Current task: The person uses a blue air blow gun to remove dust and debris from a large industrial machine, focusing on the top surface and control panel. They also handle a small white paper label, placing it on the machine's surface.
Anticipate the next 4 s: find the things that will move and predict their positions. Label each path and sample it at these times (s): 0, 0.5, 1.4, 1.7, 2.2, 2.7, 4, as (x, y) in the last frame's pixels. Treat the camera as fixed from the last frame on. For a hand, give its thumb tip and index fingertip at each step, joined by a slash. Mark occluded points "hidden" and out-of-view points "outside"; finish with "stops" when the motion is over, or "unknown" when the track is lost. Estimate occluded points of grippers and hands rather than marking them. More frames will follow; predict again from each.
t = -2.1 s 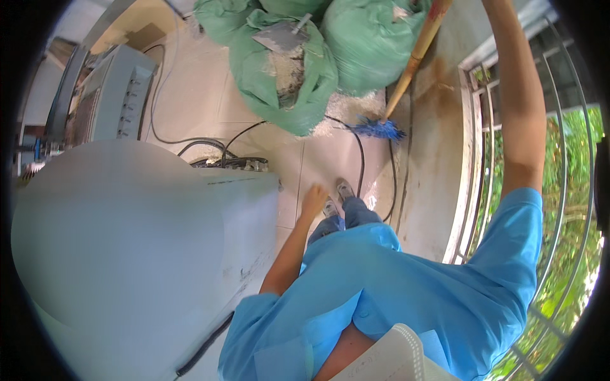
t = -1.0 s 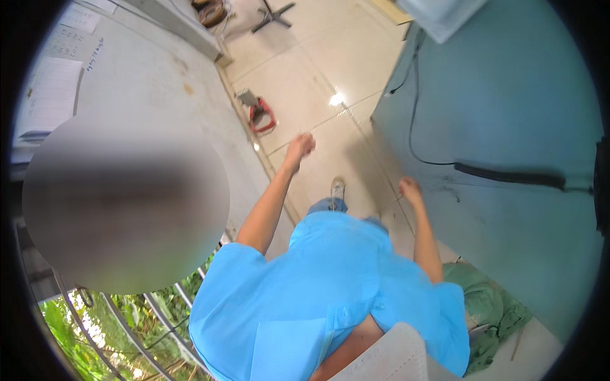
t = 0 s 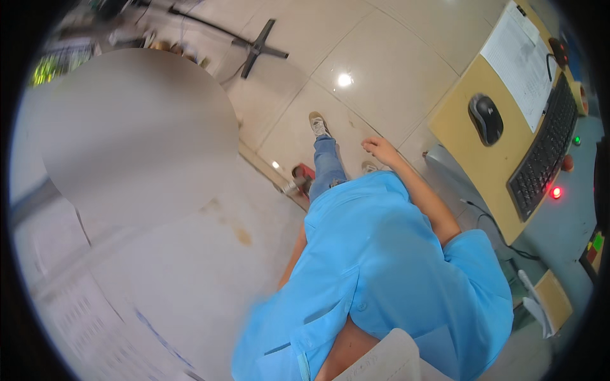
left hand: (307, 208)/(312, 212) (255, 30)/(257, 40) outside outside outside outside outside
right hand: (365, 145)/(363, 145) (360, 167)/(356, 169) (376, 41)/(372, 40) (348, 18)/(344, 16) (424, 10)/(420, 9) (457, 5)/(451, 4) (518, 41)/(514, 41)

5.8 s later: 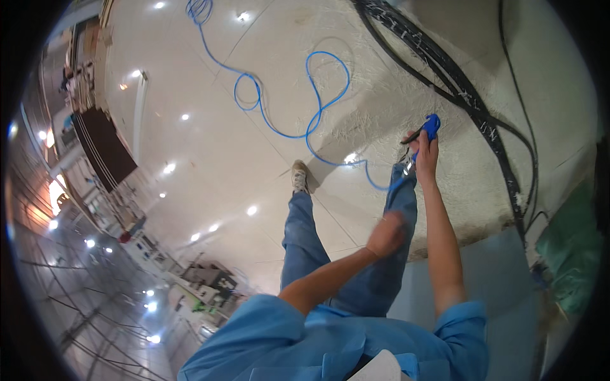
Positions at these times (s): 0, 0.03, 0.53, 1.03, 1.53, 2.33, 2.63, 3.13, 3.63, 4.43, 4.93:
blue air blow gun: (429, 128) (425, 133) (347, 283) (287, 246) (294, 272) (267, 243) (253, 229) (225, 192) (198, 141) (155, 64) (158, 37)
blue air hose: (310, 131) (310, 131) (246, 135) (168, 194) (207, 156) (178, 173) (176, 182) (176, 163) (166, 149) (163, 118) (160, 111)
left hand: (400, 234)/(401, 223) (394, 226)/(392, 211) (215, 212)/(214, 208) (179, 237)/(178, 237) (180, 238)/(179, 235) (163, 238)/(161, 238) (158, 239)/(156, 239) (140, 212)/(140, 212) (116, 191)/(117, 193) (106, 163)/(111, 166) (100, 150)/(104, 153)
right hand: (424, 129)/(422, 128) (423, 138)/(416, 136) (362, 274)/(358, 263) (301, 234)/(295, 235) (307, 262)/(303, 263) (279, 228)/(274, 230) (266, 215)/(261, 216) (242, 177)/(237, 181) (218, 126)/(212, 130) (170, 51)/(168, 58) (169, 33)/(175, 37)

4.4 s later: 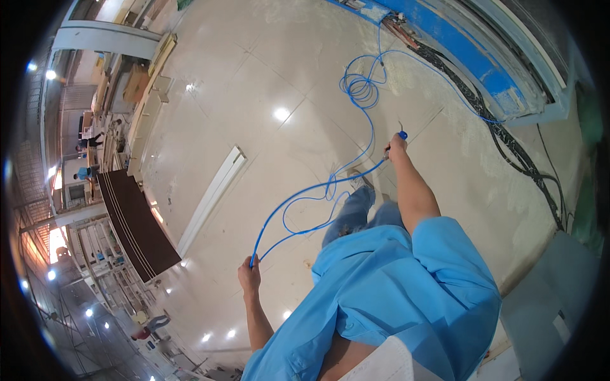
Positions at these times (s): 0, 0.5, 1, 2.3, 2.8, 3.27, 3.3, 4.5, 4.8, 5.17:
blue air blow gun: (401, 137) (383, 109) (454, 114) (530, 51) (553, 63) (513, 6) (517, 8) outside (488, 18) (473, 11)
blue air hose: (281, 208) (267, 190) (282, 199) (411, 67) (420, 44) outside outside (362, 6) (347, 4) (362, 1)
left hand: (253, 251)/(255, 258) (237, 229)/(240, 235) (264, 207)/(260, 210) (360, 106)/(356, 121) (381, 71)/(375, 82) (377, 40)/(373, 52) (378, 38)/(374, 50) (337, 39)/(338, 56) (311, 43)/(311, 59) (308, 34)/(308, 46)
right hand: (396, 129)/(391, 136) (376, 109)/(378, 116) (448, 108)/(449, 117) (531, 47)/(530, 55) (554, 60)/(549, 58) (515, 5)/(513, 8) (516, 4)/(514, 7) outside (484, 14)/(482, 19) (475, 11)/(475, 20)

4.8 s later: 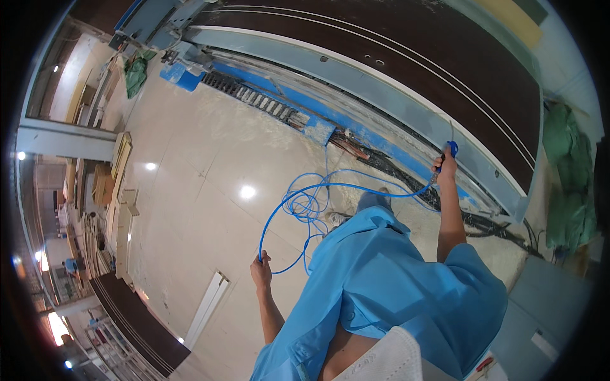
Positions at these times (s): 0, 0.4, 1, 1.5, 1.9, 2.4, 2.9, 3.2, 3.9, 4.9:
blue air blow gun: (450, 150) (432, 158) (519, 218) (522, 199) (522, 195) (535, 195) (539, 111) (537, 106) (524, 209) (538, 117)
blue air hose: (288, 198) (304, 192) (381, 251) (437, 256) (448, 292) (491, 262) (508, 190) (510, 175) (515, 262) (521, 198)
left hand: (263, 250)/(268, 260) (258, 235)/(261, 244) (348, 254)/(344, 257) (445, 247)/(436, 250) (440, 298)/(437, 295) (495, 242)/(493, 233) (517, 169)/(515, 155) stops
right hand: (446, 146)/(442, 154) (436, 159)/(434, 170) (519, 217)/(515, 224) (524, 197)/(522, 208) (522, 193)/(520, 203) (536, 196)/(534, 206) (538, 108)/(536, 113) (537, 103)/(535, 109) (523, 210)/(522, 222) (536, 114)/(535, 122)

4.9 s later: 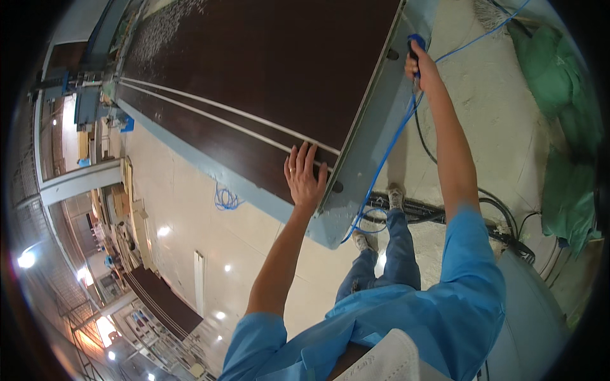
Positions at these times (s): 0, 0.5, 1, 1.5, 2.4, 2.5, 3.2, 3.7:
blue air blow gun: (416, 46) (355, 208) (435, 42) (407, 74) (268, 243) (249, 255) (210, 282) (153, 324)
blue air hose: (367, 200) (316, 279) (364, 193) (362, 220) (284, 309) (269, 316) (219, 298) (168, 284)
left hand: (323, 165)/(314, 146) (323, 164)/(311, 145) (293, 296)/(286, 292) (326, 320)/(328, 319) (285, 313)/(283, 311) (267, 323)/(265, 322) (231, 295)/(232, 295) (173, 260)/(178, 260)
right hand: (411, 41)/(411, 57) (348, 213)/(351, 228) (429, 37)/(427, 52) (404, 70)/(403, 88) (262, 240)/(270, 248) (246, 253)/(254, 260) (206, 280)/(212, 278) (153, 317)/(161, 315)

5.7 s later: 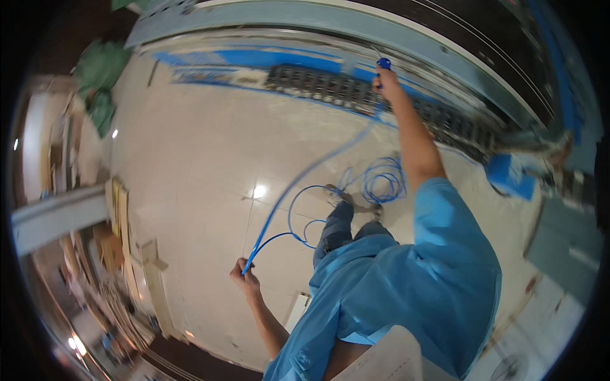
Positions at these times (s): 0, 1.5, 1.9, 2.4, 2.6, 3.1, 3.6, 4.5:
blue air blow gun: (383, 67) (408, 242) (376, 263) (354, 245) (348, 231) (278, 209) (263, 191) (296, 111)
blue air hose: (276, 208) (308, 285) (283, 295) (262, 306) (250, 304) (194, 263) (175, 227) (162, 152)
left hand: (244, 256)/(251, 265) (276, 321)/(271, 323) (265, 341)/(270, 344) (236, 352)/(243, 354) (221, 346)/(228, 348) (178, 326)/(187, 329) (150, 288)/(160, 292) (112, 182)/(120, 189)
right hand: (383, 70)/(385, 76) (410, 238)/(407, 243) (374, 255)/(373, 260) (355, 239)/(352, 245) (348, 223)/(346, 230) (274, 203)/(274, 209) (262, 178)/(260, 183) (292, 106)/(290, 114)

